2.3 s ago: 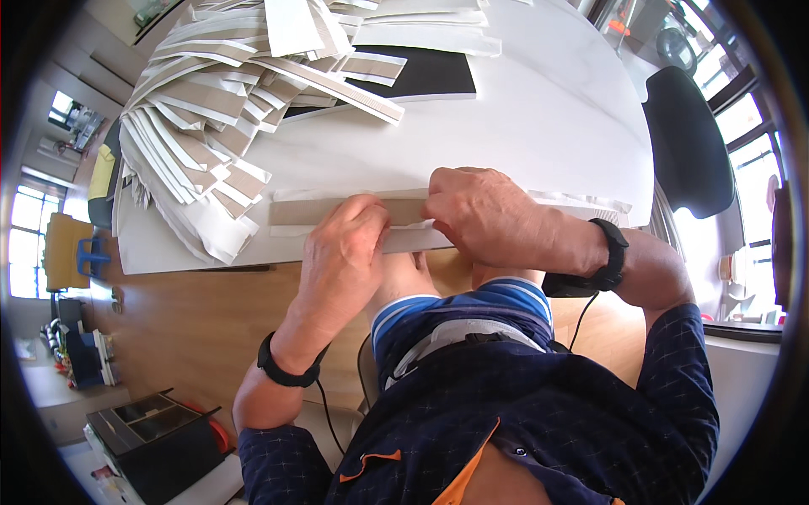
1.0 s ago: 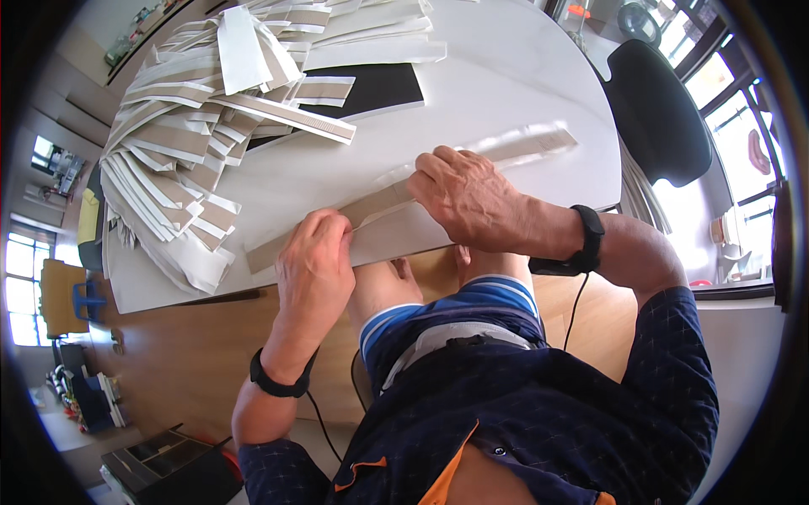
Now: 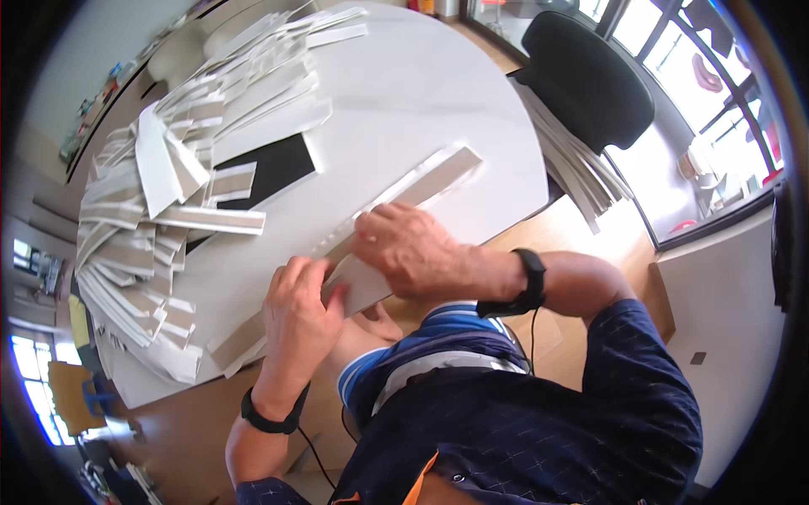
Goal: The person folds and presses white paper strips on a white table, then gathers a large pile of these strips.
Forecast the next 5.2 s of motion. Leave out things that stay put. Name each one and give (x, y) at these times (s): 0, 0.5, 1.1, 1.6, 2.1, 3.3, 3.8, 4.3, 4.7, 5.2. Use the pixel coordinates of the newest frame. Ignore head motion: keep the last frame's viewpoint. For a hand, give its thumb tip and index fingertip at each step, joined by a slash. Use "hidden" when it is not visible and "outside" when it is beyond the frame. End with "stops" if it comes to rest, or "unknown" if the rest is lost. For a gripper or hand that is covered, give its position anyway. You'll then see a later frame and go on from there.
long white paper strip with brown center band: (350, 249) (345, 251) (353, 252) (346, 236) (352, 240) (353, 248) (352, 249) (353, 252) (359, 256) (337, 270)
left hand: (329, 280)/(328, 274) (338, 278)/(341, 276) (351, 268)/(353, 265) (345, 252)/(347, 252) (360, 246)/(361, 239) (390, 238)/(390, 232) (396, 228)/(394, 223) (411, 221)/(411, 217) (421, 221)/(424, 215) (362, 237)/(343, 209)
right hand: (386, 264)/(371, 248) (406, 235)/(381, 227) (427, 220)/(400, 214) (423, 236)/(394, 216) (425, 232)/(397, 217) (438, 220)/(390, 221) (464, 198)/(426, 189) (464, 191)/(426, 183) (466, 194)/(423, 182) (454, 185)/(427, 174)

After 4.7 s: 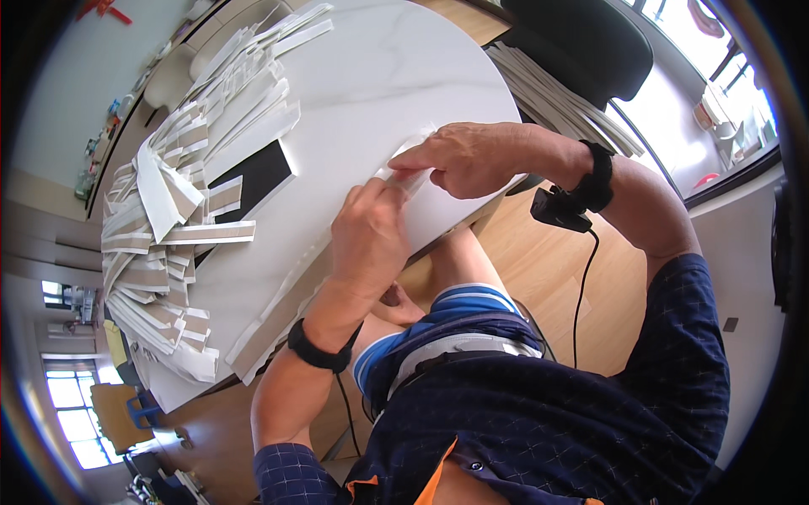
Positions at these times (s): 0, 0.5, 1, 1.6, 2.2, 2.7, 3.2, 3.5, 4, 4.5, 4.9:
long white paper strip with brown center band: (339, 250) (320, 266) (334, 263) (328, 269) (338, 276) (350, 243) (355, 244) (357, 242) (360, 244) (338, 261) (335, 266)
left hand: (395, 207)/(399, 201) (341, 231)/(321, 206) (345, 256)/(326, 225) (347, 260)/(338, 225) (358, 261)/(346, 221) (400, 275)/(407, 203) (404, 277)/(410, 202) (402, 277)/(411, 200) (399, 272)/(408, 198) (358, 249)/(340, 210) (359, 259)/(344, 216)
right hand: (440, 172)/(396, 167) (423, 166)/(397, 159) (437, 160)/(413, 135) (447, 178)/(427, 160) (449, 180)/(427, 159) (492, 159)/(499, 158) (494, 156)/(498, 157) (487, 166)/(477, 156) (484, 169)/(485, 155) (447, 194)/(432, 168) (444, 199)/(431, 172)

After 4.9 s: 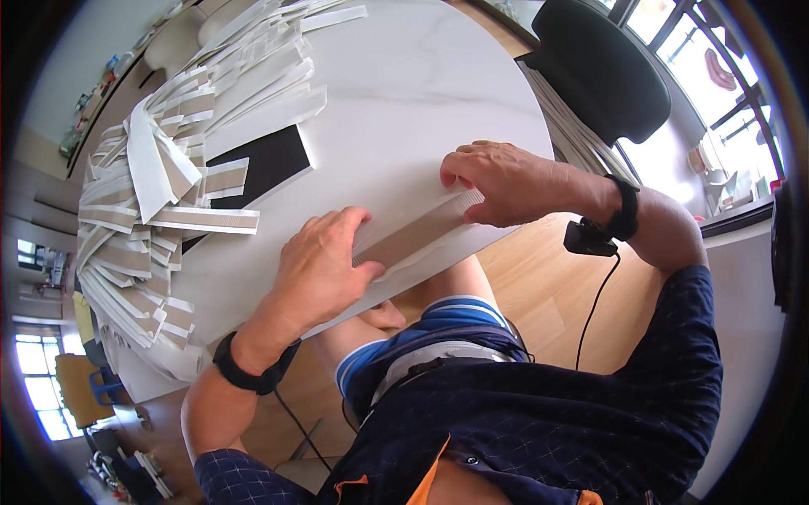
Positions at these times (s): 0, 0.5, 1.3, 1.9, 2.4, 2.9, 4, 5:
long white paper strip with brown center band: (346, 273) (344, 265) (340, 267) (358, 262) (385, 250) (376, 246) (351, 252) (366, 268)
left hand: (373, 268)/(362, 220) (371, 261)/(364, 231) (365, 265)/(358, 257) (378, 309)/(375, 252) (380, 295)/(372, 254) (364, 249)/(385, 228) (312, 274)/(316, 265) (321, 288)/(325, 278)
right hand: (467, 218)/(458, 188) (463, 215)/(451, 190) (472, 183)/(471, 186) (482, 197)/(481, 201) (456, 261)/(422, 217) (523, 214)/(521, 151) (433, 215)/(433, 214) (382, 318)/(349, 253)

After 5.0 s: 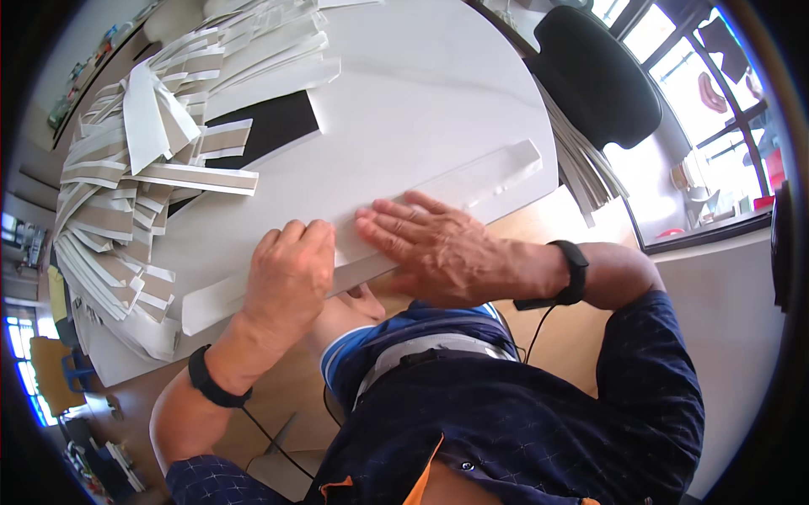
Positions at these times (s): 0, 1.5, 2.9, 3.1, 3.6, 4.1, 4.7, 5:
long white paper strip with brown center band: (369, 237) (370, 199) (379, 231) (371, 234) (391, 230) (407, 241) (350, 231) (369, 223)
left hand: (319, 257)/(324, 246) (283, 244)/(277, 232) (264, 285)/(280, 244) (234, 302)/(243, 263) (308, 295)/(294, 238) (307, 311)/(290, 258) (229, 274)/(223, 242) (279, 295)/(280, 269)
right hand: (382, 291)/(353, 220) (431, 177)/(411, 168) (406, 275)/(383, 206) (431, 271)/(408, 200) (334, 320)/(311, 233) (507, 227)/(497, 180) (483, 159)/(473, 129) (479, 201)/(471, 179)

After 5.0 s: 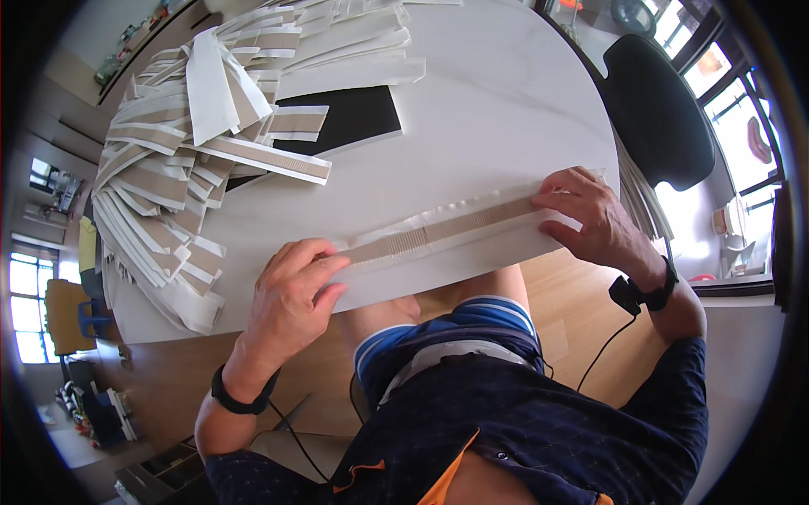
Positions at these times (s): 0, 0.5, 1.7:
long white paper strip with brown center band: (440, 231) (454, 229) (419, 258)
left hand: (337, 287)/(343, 263) (353, 287)/(360, 261) (469, 277)/(489, 274)
right hand: (544, 226)/(540, 203) (541, 223)/(540, 209) (532, 291)/(537, 272)

